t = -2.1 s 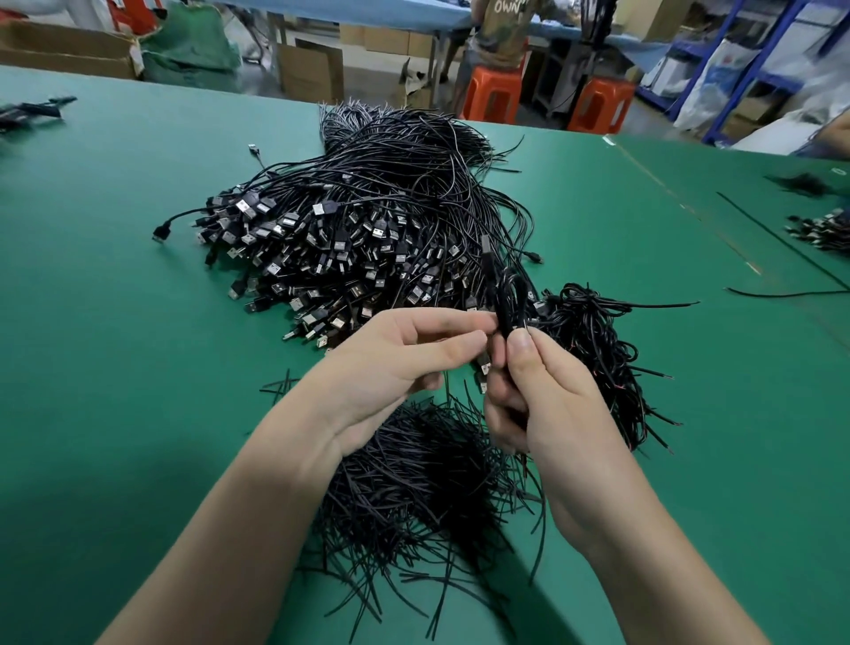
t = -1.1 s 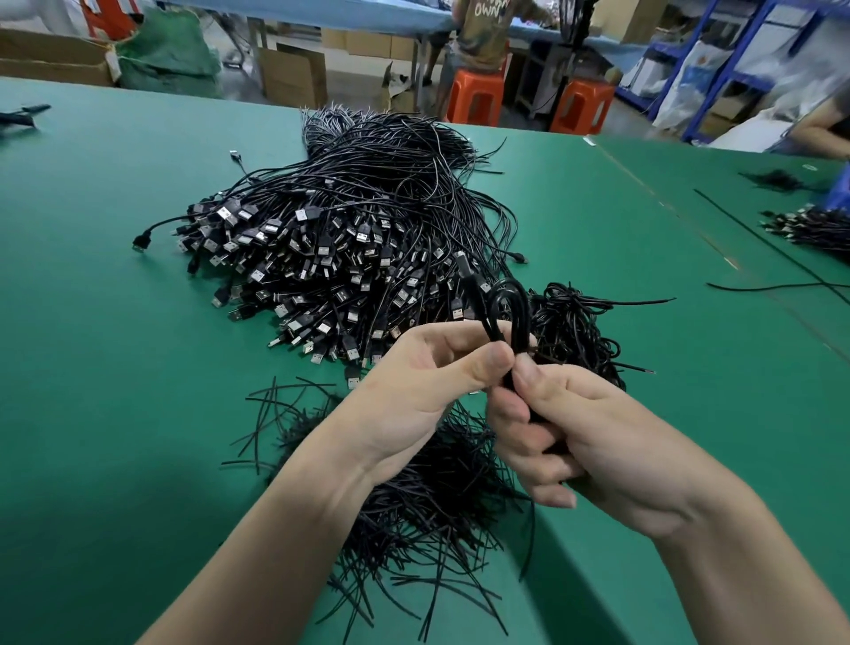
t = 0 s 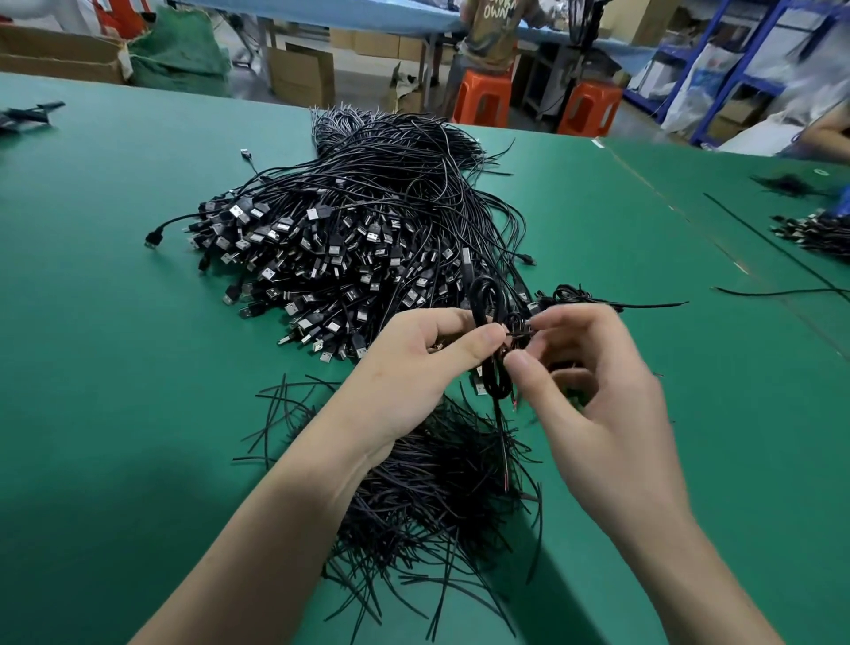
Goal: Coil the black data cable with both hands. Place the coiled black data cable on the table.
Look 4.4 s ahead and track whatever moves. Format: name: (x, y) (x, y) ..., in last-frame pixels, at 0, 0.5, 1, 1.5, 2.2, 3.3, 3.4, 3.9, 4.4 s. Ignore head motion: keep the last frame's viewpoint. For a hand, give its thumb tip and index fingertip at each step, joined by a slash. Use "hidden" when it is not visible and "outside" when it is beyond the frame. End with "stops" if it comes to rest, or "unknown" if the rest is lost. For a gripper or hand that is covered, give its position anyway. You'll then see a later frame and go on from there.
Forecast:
black USB data cable: (493, 339) (506, 355) (511, 341) (514, 342) (510, 337) (517, 362) (526, 353) (604, 309) hidden
left hand: (499, 328)/(517, 341) (519, 342)/(527, 360) (482, 315)/(512, 325) (500, 346)/(524, 314) (477, 343)/(510, 312) (482, 348)/(513, 344) (486, 350)/(520, 338) (366, 217)/(358, 194) (417, 258)/(424, 262)
right hand: (518, 355)/(528, 333) (519, 336)/(525, 350) (527, 312)/(540, 328) (520, 335)/(533, 338) (502, 350)/(516, 339) (524, 325)/(515, 335) (534, 318)/(527, 325) (595, 309)/(609, 303) (564, 274)/(564, 284)

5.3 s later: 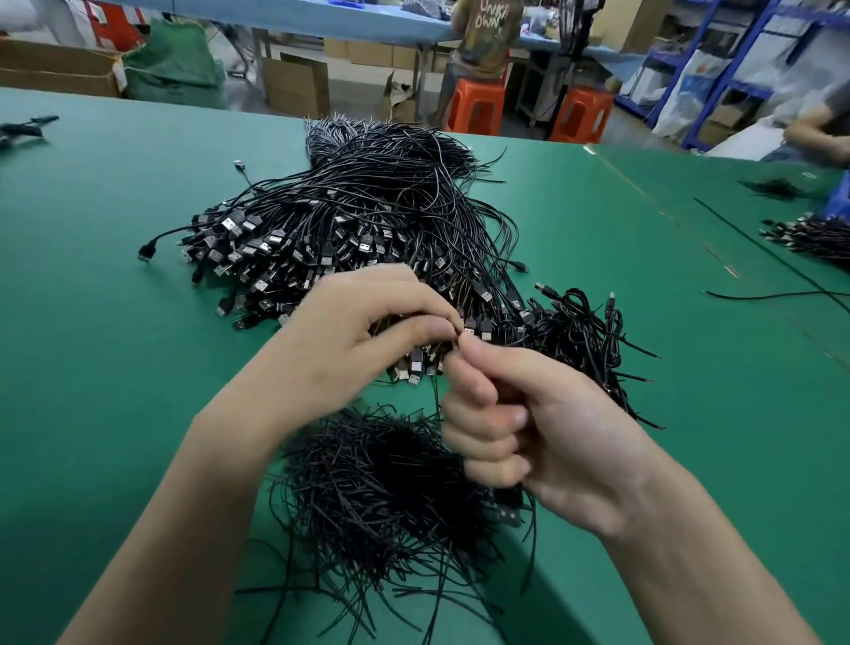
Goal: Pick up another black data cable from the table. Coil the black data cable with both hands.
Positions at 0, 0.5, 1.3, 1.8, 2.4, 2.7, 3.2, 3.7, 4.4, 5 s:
black USB data cable: (460, 339) (570, 328) (553, 294) (492, 335) (481, 340) (481, 382) (479, 379) (459, 373) (473, 368) (490, 365)
left hand: (449, 320)/(460, 330) (508, 375)/(503, 401) (512, 369)/(510, 395) (473, 291)/(469, 334) (480, 366)/(463, 385) (467, 355)/(455, 363) (464, 351)/(490, 323) (460, 339)/(466, 335) (477, 309)/(485, 301) (496, 337)/(516, 330)
right hand: (454, 340)/(490, 398) (576, 251)/(517, 262) (540, 271)/(494, 274) (506, 325)/(465, 360) (473, 337)/(496, 381) (463, 369)/(434, 412) (464, 371)/(437, 407) (464, 360)/(461, 376) (462, 371)/(467, 426) (497, 339)/(466, 395)

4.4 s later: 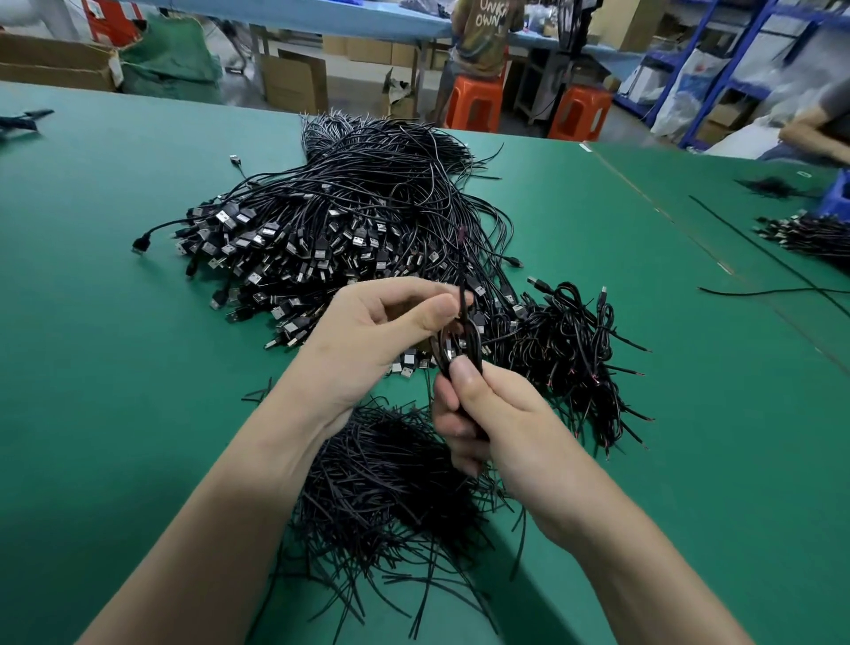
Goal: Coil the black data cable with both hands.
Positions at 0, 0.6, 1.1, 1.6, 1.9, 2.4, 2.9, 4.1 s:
black USB data cable: (461, 356) (477, 353) (497, 348) (536, 344) (474, 335) (468, 345) (493, 352) (484, 339)
left hand: (464, 298)/(473, 290) (484, 326)/(503, 318) (471, 319)/(489, 308) (458, 337)/(483, 322) (468, 320)/(481, 366) (466, 320)/(485, 342) (446, 347)/(445, 366) (465, 356)/(476, 352)
right hand: (450, 359)/(454, 414) (483, 327)/(453, 382) (505, 304)/(437, 337) (544, 303)/(520, 334) (471, 316)/(474, 377) (472, 320)/(470, 382) (490, 345)/(477, 389) (483, 348)/(479, 390)

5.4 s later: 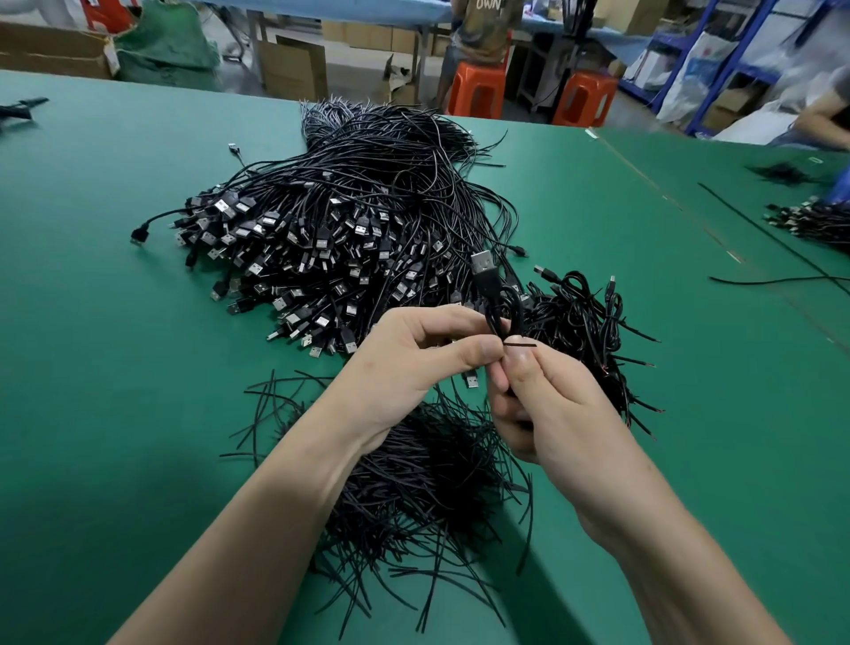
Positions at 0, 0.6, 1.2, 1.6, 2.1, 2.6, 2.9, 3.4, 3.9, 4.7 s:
black USB data cable: (505, 332) (509, 346) (493, 357) (495, 335) (490, 330) (500, 312) (505, 333) (489, 314) (504, 346) (506, 347)
black twist tie: (515, 344) (519, 342) (511, 352) (508, 322) hidden hidden hidden hidden hidden hidden
left hand: (495, 349)/(504, 342) (505, 338)/(523, 350) (493, 351)/(507, 363) (498, 325)/(507, 330) (454, 297)/(493, 307) (480, 330)/(495, 291) (476, 317)/(504, 307) (470, 330)/(491, 262) (489, 329)/(499, 342) (474, 340)/(502, 326)
right hand: (508, 341)/(504, 396) (503, 357)/(507, 404) (511, 355)/(518, 341) (521, 307)/(529, 329) (513, 300)/(506, 314) (500, 318)/(509, 324) (502, 320)/(512, 320) (500, 303)/(511, 318) (506, 319)/(510, 331) (510, 317)/(498, 335)

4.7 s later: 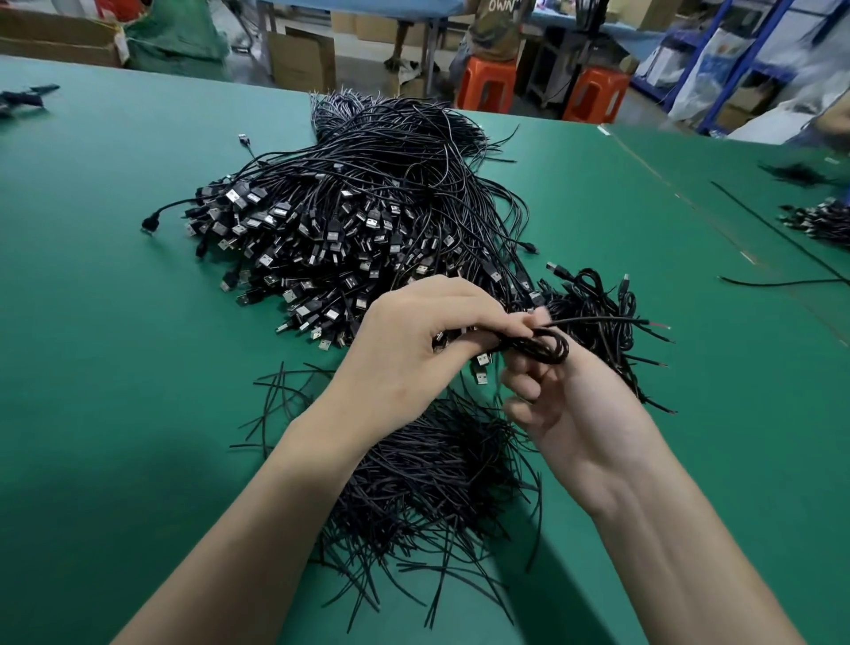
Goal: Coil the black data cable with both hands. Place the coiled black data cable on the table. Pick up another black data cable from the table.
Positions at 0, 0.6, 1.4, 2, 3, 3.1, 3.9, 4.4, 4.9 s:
black USB data cable: (521, 343) (563, 304) hidden hidden hidden hidden hidden hidden hidden
black USB data cable: hidden hidden (473, 308) (488, 306) (519, 275) (468, 311) (464, 341) (472, 365) (472, 303)
left hand: (488, 335)/(517, 322) (400, 323)/(400, 292) (470, 381)/(477, 346) (467, 303)/(475, 319) (481, 317)/(472, 331) (466, 293)/(450, 302) (469, 331)/(447, 330) (464, 322)/(466, 324) (451, 263)/(449, 263)
right hand: (525, 313)/(513, 331) (566, 309)/(552, 306) (492, 270)/(436, 325) (501, 297)/(506, 344) (499, 269)/(477, 307) (473, 295)/(452, 366) (465, 325)/(441, 385) (463, 347)/(423, 374) (533, 306)/(514, 357)

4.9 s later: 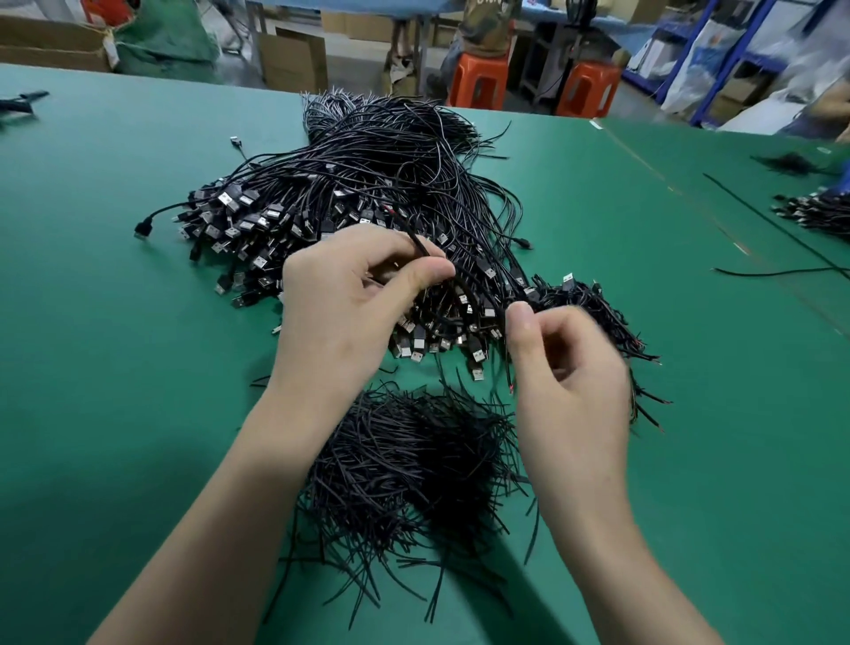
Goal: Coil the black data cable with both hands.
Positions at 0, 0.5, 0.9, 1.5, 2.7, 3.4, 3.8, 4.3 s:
black USB data cable: (465, 299) (502, 290) (531, 280) (475, 309) (491, 318) (486, 308) (513, 297) (484, 306)
black twist tie: hidden hidden hidden hidden hidden (474, 335) (494, 322) (499, 318)
left hand: (443, 261)/(441, 260) (510, 315)/(495, 306) (505, 303)/(505, 287) (473, 310)/(477, 331) (401, 430)/(404, 432) (471, 337)/(491, 337) (488, 340)/(499, 314) (488, 320)/(476, 325)
right hand: (525, 301)/(508, 352) (521, 266)/(463, 272) (531, 266)/(513, 308) (477, 302)/(479, 369) (498, 328)/(495, 377) (489, 320)/(489, 371) (517, 310)/(497, 359) (488, 318)/(478, 369)

